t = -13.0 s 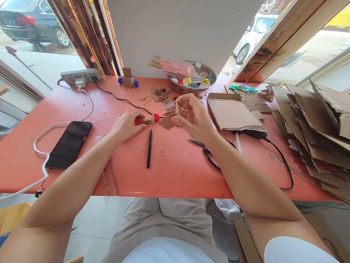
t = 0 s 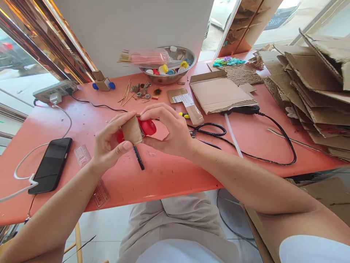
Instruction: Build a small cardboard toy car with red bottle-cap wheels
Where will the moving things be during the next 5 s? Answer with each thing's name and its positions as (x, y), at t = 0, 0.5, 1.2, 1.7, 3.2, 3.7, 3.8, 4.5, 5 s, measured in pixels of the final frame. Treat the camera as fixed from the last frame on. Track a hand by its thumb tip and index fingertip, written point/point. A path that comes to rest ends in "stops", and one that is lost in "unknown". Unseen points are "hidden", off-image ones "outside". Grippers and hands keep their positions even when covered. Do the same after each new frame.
folded brown cardboard strip with white label: (132, 131) (136, 131) (144, 127) (144, 125) (146, 127) (146, 128) (146, 127) (150, 131) (132, 127)
toy car chassis with red bottle-cap wheels: (137, 131) (138, 130) (134, 131) (136, 127) (140, 126) (141, 126) (141, 126) (150, 131) (140, 123)
right hand: (133, 137)/(135, 122) (139, 133)/(135, 119) (139, 134)/(137, 124) (137, 135)/(139, 117) (137, 125)/(130, 112) (135, 122)/(126, 114) (134, 122)/(126, 116) (142, 134)/(135, 118) (133, 146)/(129, 112)

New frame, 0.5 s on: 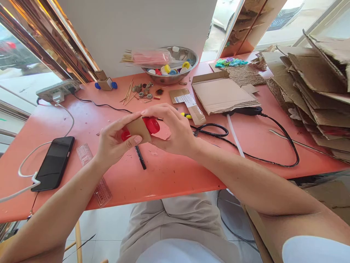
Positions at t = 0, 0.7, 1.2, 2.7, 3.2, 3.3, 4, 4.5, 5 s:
folded brown cardboard strip with white label: (139, 130) (146, 126) (147, 124) (148, 127) (148, 127) (148, 127) (152, 130) (134, 127) (138, 130)
toy car chassis with red bottle-cap wheels: (141, 129) (136, 130) (139, 126) (143, 125) (143, 126) (143, 126) (152, 131) (143, 123) (147, 126)
right hand: (141, 132)/(138, 119) (142, 133)/(140, 124) (140, 134)/(142, 117) (139, 125)/(133, 112) (138, 121)/(129, 114) (137, 121)/(129, 115) (144, 133)/(137, 117) (136, 145)/(131, 111) (138, 136)/(132, 120)

